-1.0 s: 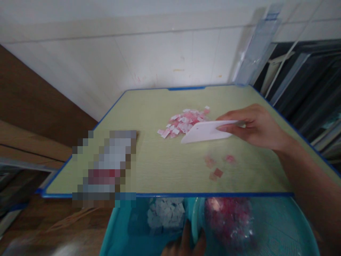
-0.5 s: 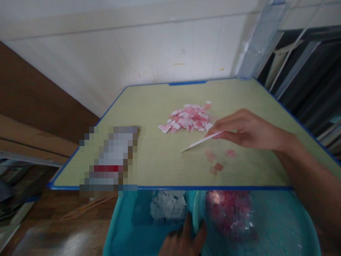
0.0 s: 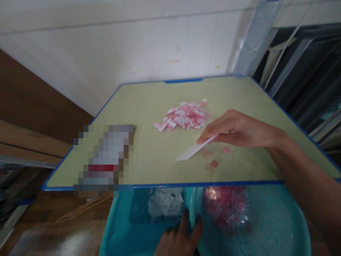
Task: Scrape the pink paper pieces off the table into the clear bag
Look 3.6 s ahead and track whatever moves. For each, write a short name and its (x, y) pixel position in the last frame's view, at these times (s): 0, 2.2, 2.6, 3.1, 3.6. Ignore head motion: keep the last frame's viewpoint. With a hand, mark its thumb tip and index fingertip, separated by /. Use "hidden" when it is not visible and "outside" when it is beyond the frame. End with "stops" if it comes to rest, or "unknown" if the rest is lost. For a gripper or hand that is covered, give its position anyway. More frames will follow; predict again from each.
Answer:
white plastic scraper card: (196, 149) (220, 130) (217, 140) (229, 147) (225, 137)
small bunch of pink paper pieces: (215, 157) (215, 157) (218, 165) (228, 173) (233, 173)
right hand: (209, 144)/(201, 152) (218, 122)/(214, 121) (215, 131)/(208, 130) (225, 138)/(222, 138) (225, 132)/(226, 130)

